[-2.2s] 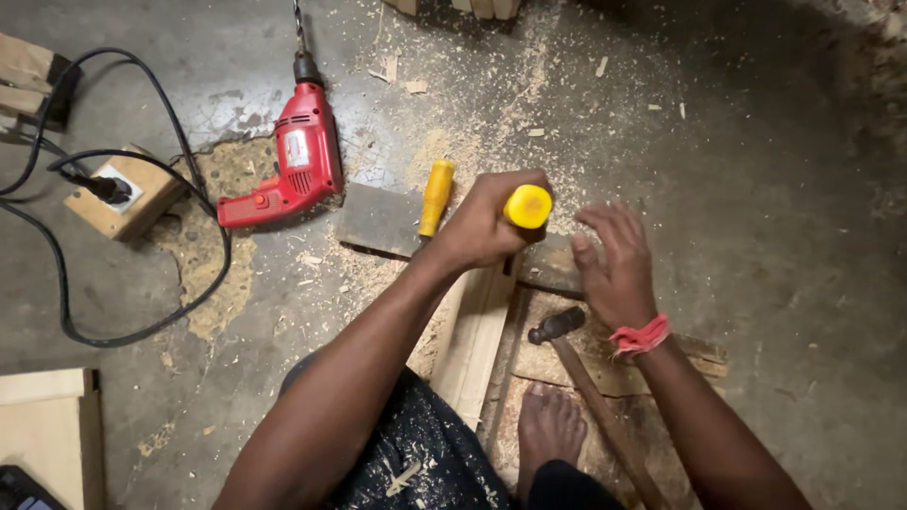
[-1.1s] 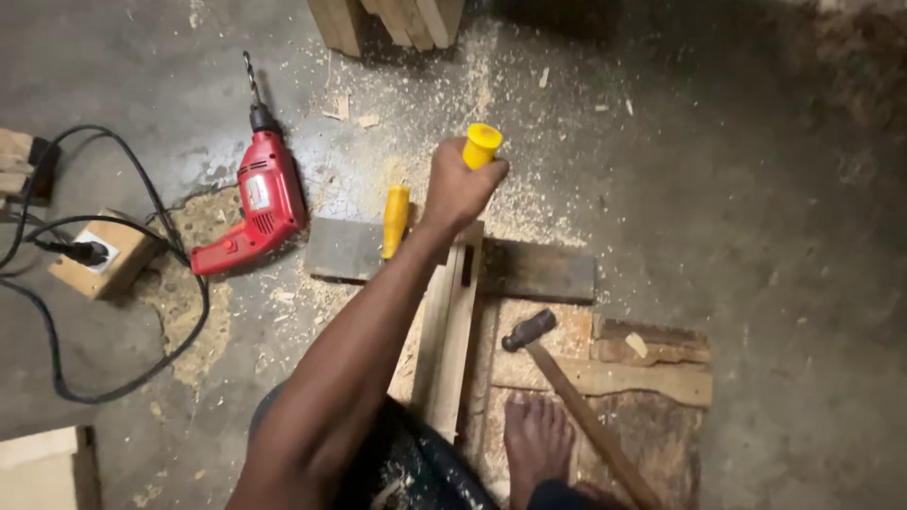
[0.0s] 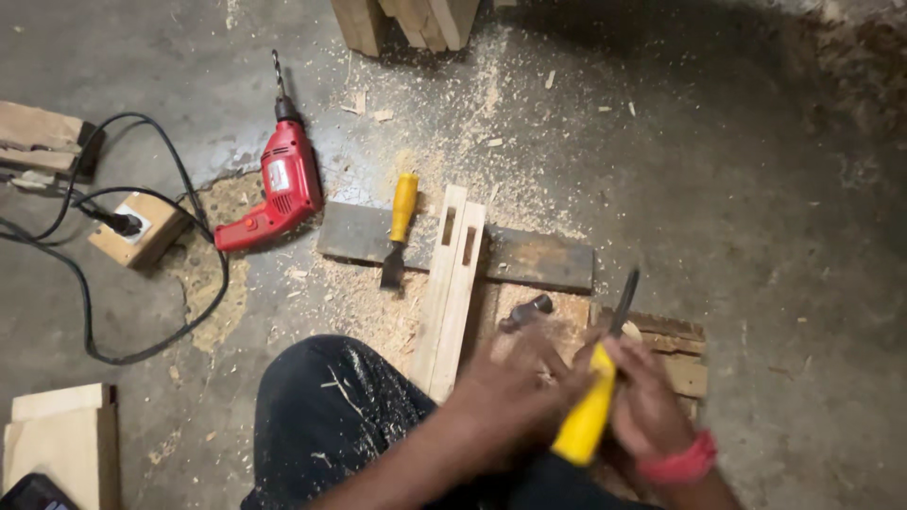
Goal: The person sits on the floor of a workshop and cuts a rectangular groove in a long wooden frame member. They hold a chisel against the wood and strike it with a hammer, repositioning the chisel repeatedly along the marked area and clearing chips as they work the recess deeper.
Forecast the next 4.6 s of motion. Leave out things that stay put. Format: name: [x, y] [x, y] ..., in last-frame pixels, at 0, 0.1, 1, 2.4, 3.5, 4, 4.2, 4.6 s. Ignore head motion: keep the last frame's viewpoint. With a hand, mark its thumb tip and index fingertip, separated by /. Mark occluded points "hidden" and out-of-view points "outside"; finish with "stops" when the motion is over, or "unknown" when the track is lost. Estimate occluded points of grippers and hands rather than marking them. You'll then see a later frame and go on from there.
narrow chisel with yellow handle: [601, 371] [658, 335] [699, 291] [699, 291] [699, 291] [701, 295] [702, 296] [660, 290]
pair of long mortised wooden beams: [449, 305] [449, 305] [492, 271] [524, 201] [476, 190] [472, 180] [484, 198] [484, 198]
left hand: [540, 416]/[588, 379] [508, 371]/[500, 300] [488, 266]/[432, 236] [514, 123]/[459, 103] [493, 209]/[491, 208] [462, 236]/[445, 234] [468, 264]/[457, 248] [603, 345]/[660, 306]
right hand: [617, 348]/[596, 342] [646, 302]/[635, 311] [576, 282]/[584, 235] [571, 283]/[581, 239] [541, 420]/[550, 389] [708, 302]/[734, 284] [696, 302]/[717, 294] [682, 314]/[666, 318]

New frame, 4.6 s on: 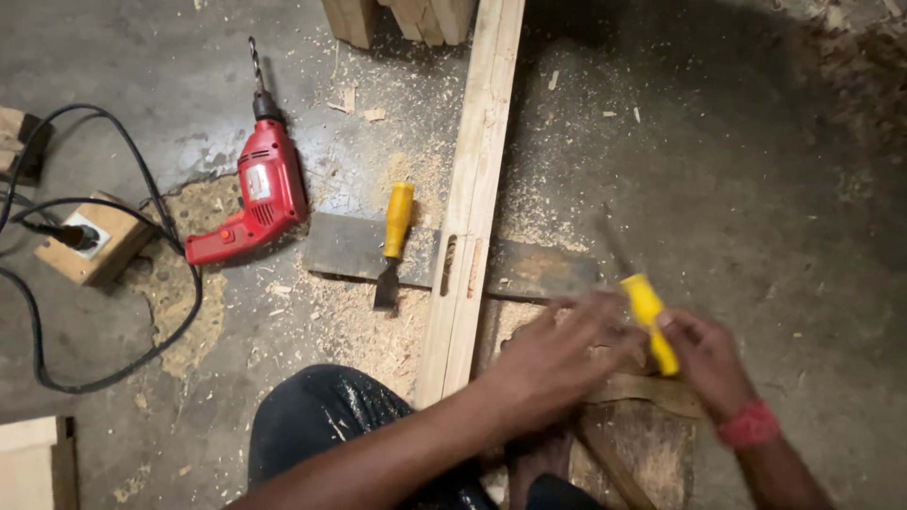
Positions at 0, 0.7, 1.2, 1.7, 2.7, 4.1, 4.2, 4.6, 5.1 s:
narrow chisel with yellow handle: [641, 297] [459, 179] [454, 185] [479, 207] [479, 185] [435, 284] [376, 208] [461, 166] [472, 168]
ball-peen hammer with wooden handle: [602, 453] [556, 386] [583, 373] [619, 322] hidden [581, 369] [581, 373] [572, 373] [571, 372]
left hand: [589, 368]/[646, 332] [485, 199]/[486, 182] [493, 207]/[479, 192] [495, 237]/[506, 216] [500, 216]/[492, 203] [496, 281]/[476, 283] [467, 231]/[444, 236] [505, 176]/[481, 188] [513, 177]/[494, 185]
right hand: [663, 324]/[648, 327] [553, 409]/[558, 380] [576, 408]/[576, 376] [618, 362]/[612, 343] [572, 237]/[582, 221] [572, 395]/[575, 398] [571, 397]/[575, 401] [563, 399]/[563, 398] [564, 399]/[564, 398]

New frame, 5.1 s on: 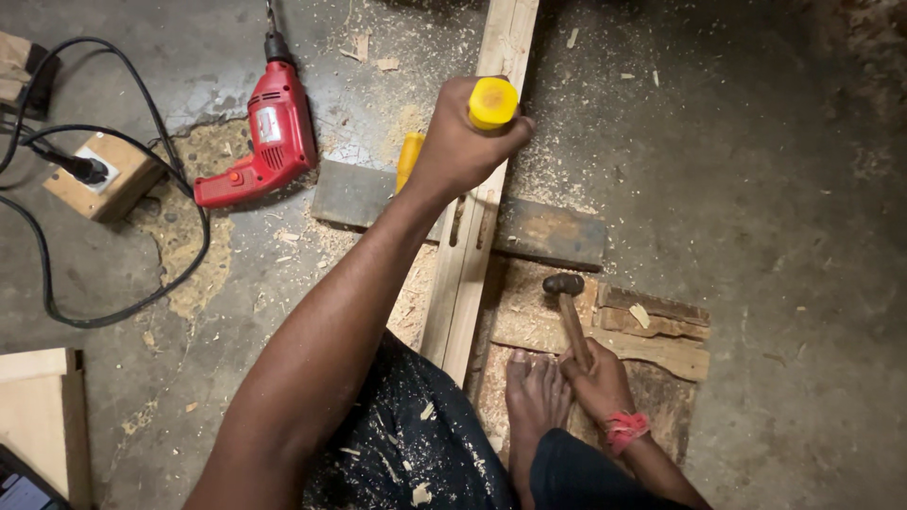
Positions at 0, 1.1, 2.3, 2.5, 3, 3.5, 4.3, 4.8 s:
narrow chisel with yellow handle: [489, 113] [500, 138] [482, 148] [474, 260] [432, 158] [469, 101] [509, 71] [464, 98]
ball-peen hammer with wooden handle: [575, 334] [801, 180] [552, 185] [590, 247] [559, 332] stops
left hand: [532, 120]/[511, 129] [535, 154]/[512, 153] [514, 188]/[512, 176] [497, 259]/[491, 239] [503, 171]/[489, 174] [512, 111]/[495, 121] [543, 84]/[524, 93] [499, 64]/[489, 76]
right hand: [566, 362]/[565, 361] [745, 148]/[773, 121] [568, 224]/[581, 213] [584, 285]/[595, 294] [557, 357]/[567, 359] stops

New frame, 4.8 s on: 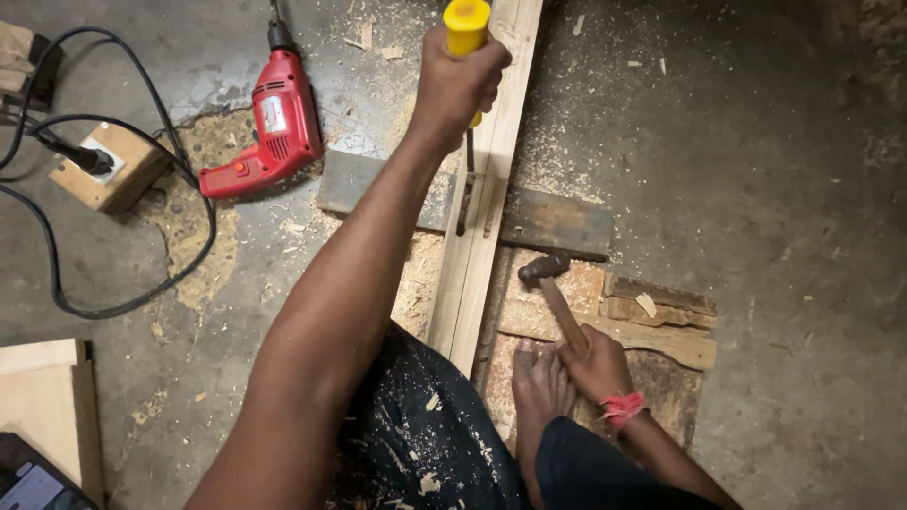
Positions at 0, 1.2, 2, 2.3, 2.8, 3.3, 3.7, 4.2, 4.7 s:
narrow chisel with yellow handle: [471, 85] [498, 126] [493, 123] [495, 125] [492, 131] [490, 141] [477, 240] [488, 161] [397, 125]
ball-peen hammer with wooden handle: [565, 320] [536, 104] [654, 37] [705, 62] [812, 114] [786, 155] [568, 254] [547, 321] [546, 322]
left hand: [506, 50]/[496, 62] [529, 159]/[520, 144] [526, 151]/[510, 141] [526, 158]/[515, 147] [525, 159]/[507, 150] [526, 165]/[512, 151] [496, 237]/[498, 213] [528, 170]/[504, 163] [401, 90]/[400, 93]
right hand: [559, 344]/[571, 349] [610, 171]/[620, 171] [674, 158]/[682, 151] [641, 180]/[649, 164] [717, 142]/[734, 90] [717, 140]/[729, 126] [578, 305]/[593, 314] [549, 364]/[551, 367] [549, 367]/[556, 376]

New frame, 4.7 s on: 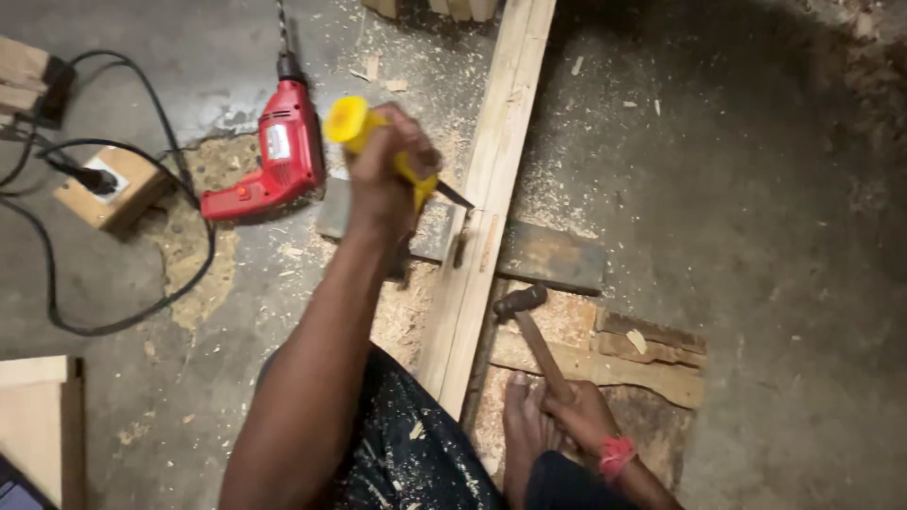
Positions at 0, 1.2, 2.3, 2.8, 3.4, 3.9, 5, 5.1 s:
narrow chisel with yellow handle: [401, 164] [430, 153] [435, 155] [482, 164] [469, 172] [451, 159] [484, 180] [485, 179]
ball-peen hammer with wooden handle: [541, 354] [541, 354] [546, 336] [537, 217] [517, 213] [586, 224] [604, 127] [724, 156]
left hand: [407, 132]/[405, 134] [446, 122]/[441, 119] [456, 132]/[449, 132] [507, 172]/[500, 170] [493, 183]/[489, 176] [488, 169]/[479, 171] [512, 204]/[501, 190] [514, 205]/[503, 191]
right hand: [543, 401]/[549, 409] [542, 398]/[547, 407] [553, 388]/[552, 384] [603, 269]/[598, 263] [571, 265]/[580, 261] [588, 299]/[605, 308] [627, 236]/[641, 260] [619, 232]/[640, 263]

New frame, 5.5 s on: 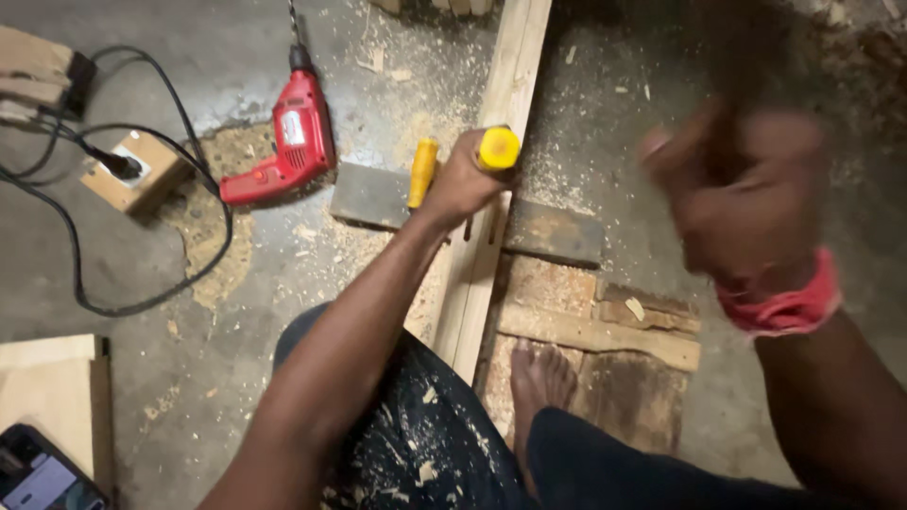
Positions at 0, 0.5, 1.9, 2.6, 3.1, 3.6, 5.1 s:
narrow chisel with yellow handle: [496, 153] [492, 164] [404, 91] [374, 188] [395, 185] stops
wide chisel with yellow-orange handle: [421, 184] [421, 184] [421, 184] [403, 178] [511, 138] [525, 148] [517, 160]
ball-peen hammer with wooden handle: [734, 99] [697, 84] [545, 337] [545, 335] [589, 302] [619, 287] [665, 189]
left hand: [524, 182]/[513, 170] [519, 186]/[513, 168] [440, 111]/[403, 100] [442, 166]/[425, 152] [543, 170]/[525, 153] [560, 177]/[544, 157] [533, 184]/[519, 174]
right hand: [653, 171]/[670, 209] [627, 177]/[634, 195] [549, 375]/[552, 374] [549, 375]/[551, 372] [578, 350]/[585, 359] [593, 324]/[605, 336] [628, 234]/[638, 252]

